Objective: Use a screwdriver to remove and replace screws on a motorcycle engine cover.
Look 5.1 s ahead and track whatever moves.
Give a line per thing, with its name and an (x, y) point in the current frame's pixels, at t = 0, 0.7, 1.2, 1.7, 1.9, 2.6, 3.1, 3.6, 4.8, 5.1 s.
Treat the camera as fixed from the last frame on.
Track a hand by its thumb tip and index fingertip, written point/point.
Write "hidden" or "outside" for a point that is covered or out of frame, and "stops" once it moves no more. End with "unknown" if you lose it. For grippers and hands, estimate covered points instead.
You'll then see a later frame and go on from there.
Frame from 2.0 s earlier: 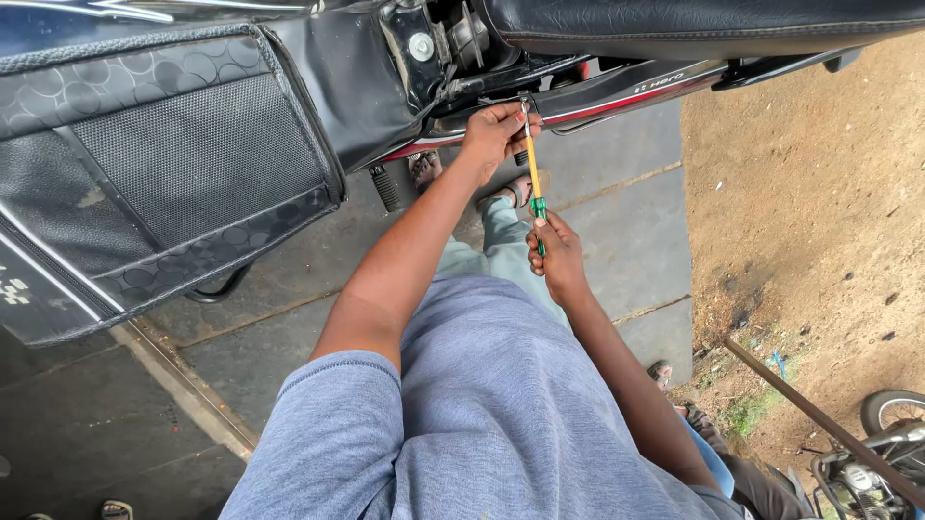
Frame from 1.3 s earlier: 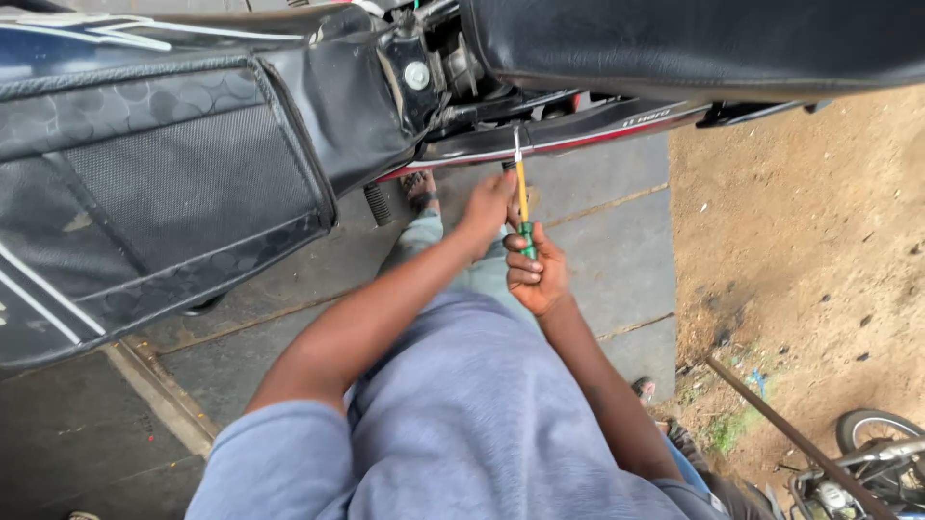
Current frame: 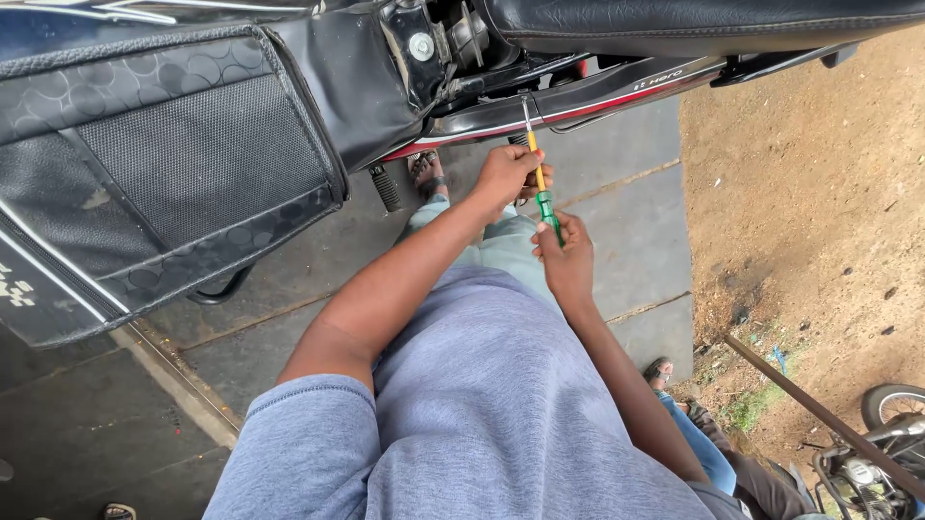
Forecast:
green-handled screwdriver with yellow shaft: (541, 179) (542, 185) (537, 187) (533, 189) (534, 191) (501, 251) (481, 240) (495, 242) (454, 215) (458, 224)
left hand: (540, 154)/(544, 162) (546, 151)/(546, 159) (538, 139)/(537, 149) (538, 134)/(540, 139) (543, 136)/(530, 147) (487, 207)/(490, 215) (488, 189)/(487, 198) (477, 178)/(480, 184) (423, 186)/(418, 188) (439, 218)/(435, 215)
right hand: (548, 223)/(539, 222) (558, 231)/(545, 223) (564, 229)/(536, 227) (544, 232)/(530, 223) (524, 239)/(540, 218) (496, 287)/(499, 273) (474, 263)/(483, 249) (501, 267)/(506, 251) (446, 220)/(448, 207) (456, 229)/(462, 216)

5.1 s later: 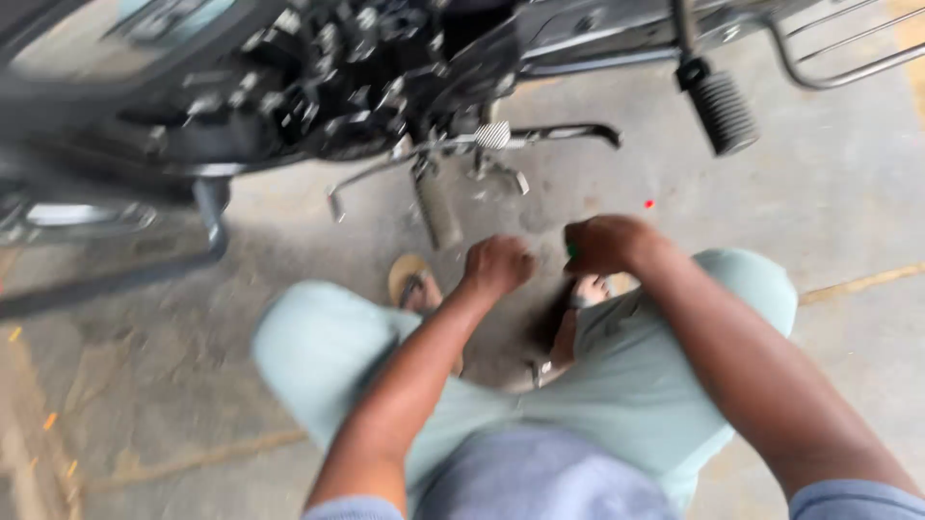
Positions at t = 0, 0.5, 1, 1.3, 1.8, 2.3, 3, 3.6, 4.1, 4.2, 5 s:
green-handled screwdriver with yellow shaft: (572, 251) (581, 232) (531, 189) (499, 159) (505, 148) (503, 138) (474, 100) (482, 127) (484, 143) (487, 142) (501, 144)
left hand: (529, 250)/(520, 248) (362, 69)/(345, 48) (449, 93)/(467, 84) (467, 62)/(481, 37) (479, 43)/(490, 17) (472, 42)/(488, 26) (472, 104)/(510, 123) (489, 97)/(517, 102) (475, 94)/(507, 91) (470, 90)/(507, 86) (491, 92)/(508, 90)
right hand: (572, 259)/(579, 239) (571, 259)/(577, 238) (563, 282)/(563, 241) (496, 248)/(526, 188) (506, 238)/(531, 179) (524, 224)/(508, 169) (504, 150)/(468, 166) (477, 229)/(479, 191) (516, 225)/(490, 200) (508, 228)/(476, 213) (502, 244)/(524, 198)

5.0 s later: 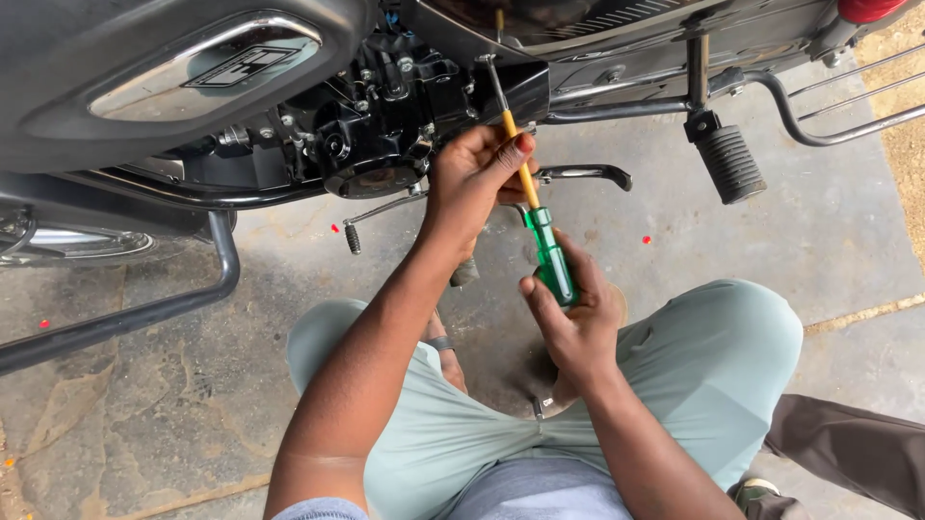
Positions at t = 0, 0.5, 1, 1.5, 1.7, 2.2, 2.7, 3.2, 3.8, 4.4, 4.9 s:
green-handled screwdriver with yellow shaft: (528, 186) (543, 194) (543, 189) (526, 199) (553, 207) (545, 208) (552, 203) (560, 205) (566, 209) (566, 206) (576, 199)
left hand: (521, 138)/(532, 135) (527, 142)/(541, 139) (532, 138)/(544, 129) (460, 76)/(495, 72) (461, 76)/(494, 74) (472, 62)/(477, 61) (481, 54)/(490, 55) (483, 65)/(494, 61) (478, 73)/(496, 70) (479, 65)/(486, 65) (483, 71)/(483, 67)
right hand: (532, 284)/(547, 238) (556, 289)/(574, 232) (573, 277)/(552, 237) (554, 276)/(558, 237) (581, 280)/(583, 247) (581, 283)/(577, 247) (594, 278)/(589, 243) (596, 275)/(591, 243) (603, 281)/(596, 248) (606, 277)/(595, 245) (617, 273)/(603, 242)

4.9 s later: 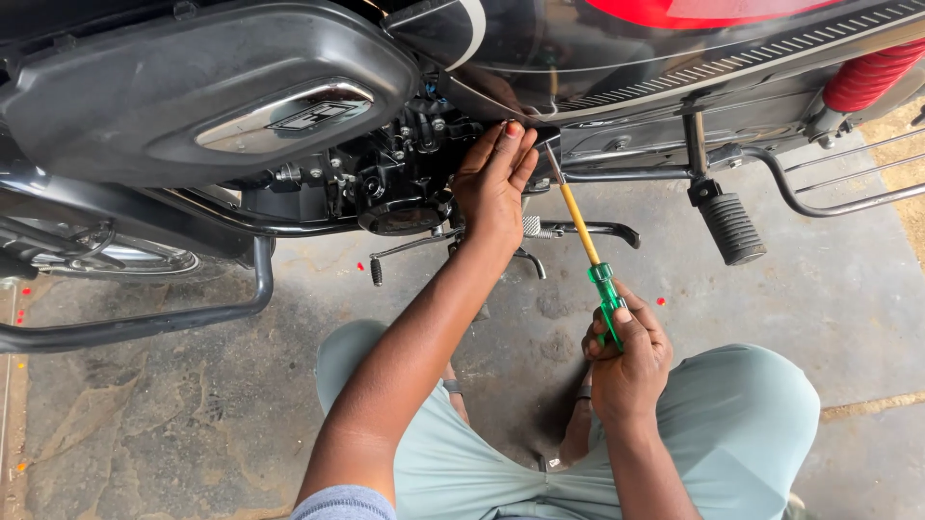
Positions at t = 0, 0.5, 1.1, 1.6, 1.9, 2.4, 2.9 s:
green-handled screwdriver with yellow shaft: (587, 243) (584, 246) (658, 328) (667, 288) (655, 222) (650, 211) (658, 217)
black and red motorcycle side panel: (658, 51) (658, 51) (658, 51) (658, 51) (677, 6) (645, 18) (660, 46)
left hand: (509, 128)/(510, 125) (507, 128)/(508, 125) (517, 121)/(520, 120) (528, 121)/(524, 121) (528, 122)/(522, 118) (519, 138)/(513, 137) (427, 151)/(426, 136)
right hand: (623, 312)/(611, 283) (621, 315)/(609, 286) (719, 325)/(705, 317) (702, 220)/(694, 225) (699, 141)/(685, 135) (700, 126)/(691, 146) (712, 131)/(702, 153)

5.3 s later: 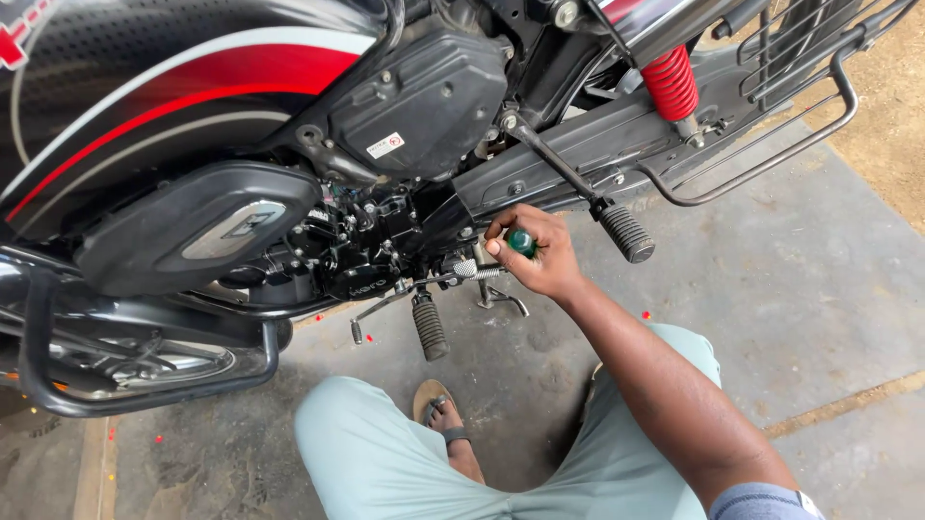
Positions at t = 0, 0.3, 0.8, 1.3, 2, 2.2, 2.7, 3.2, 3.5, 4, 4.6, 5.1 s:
green-handled screwdriver with yellow shaft: (517, 243) (512, 248) (503, 247) (507, 250) (460, 264) (454, 247) (448, 244) (439, 246) (447, 240) (441, 246) (438, 245) (468, 238)
left hand: (48, 164)/(35, 149) (54, 201)/(46, 190) unknown
right hand: (488, 245)/(507, 246) (482, 249)/(501, 249) (473, 250)/(488, 245) (478, 253)/(498, 239) (465, 319)/(477, 287) (467, 291)/(475, 268) (464, 283)/(471, 262) (462, 267)/(446, 274) (450, 272)/(458, 251) (496, 296)/(444, 308) (445, 308)/(453, 282) (483, 293)/(484, 269)

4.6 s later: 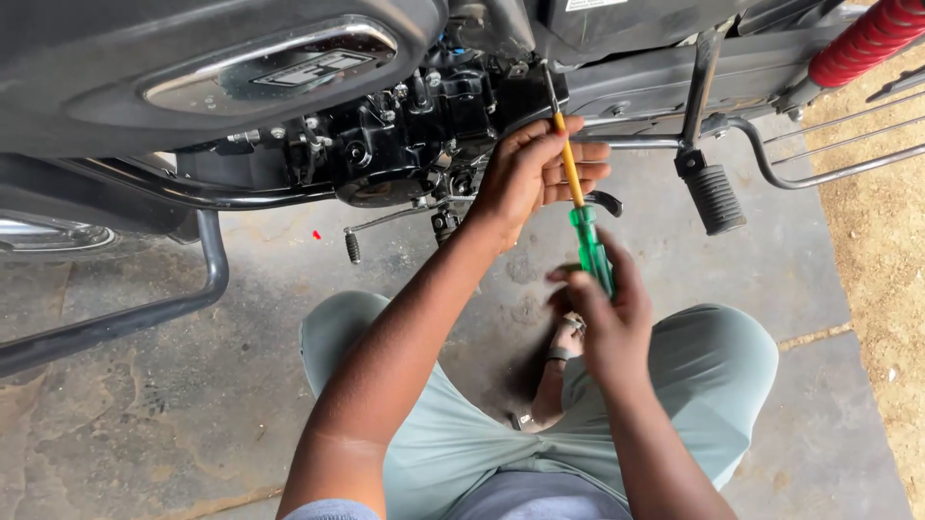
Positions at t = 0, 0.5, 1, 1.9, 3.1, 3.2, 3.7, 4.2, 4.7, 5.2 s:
green-handled screwdriver with yellow shaft: (574, 183) (598, 180) (630, 174) (616, 176) (617, 184) (629, 183) (803, 116) (796, 84) (794, 78) (830, 49)
left hand: (565, 124)/(580, 128) (564, 119)/(578, 86) (605, 91)/(612, 53) (623, 135)/(622, 148) (616, 126)/(621, 124) (625, 133)/(630, 120) (794, 21)/outside (785, 4)/outside (800, 20)/(803, 4) (829, 25)/(811, 52)
right hand: (592, 274)/(580, 236) (628, 259)/(606, 224) (647, 249)/(637, 213) (609, 216)/(620, 169) (611, 265)/(640, 228) (630, 274)/(637, 240) (822, 226)/(822, 191) (810, 184)/(811, 153) (842, 152)/(791, 132) (835, 116)/(871, 57)

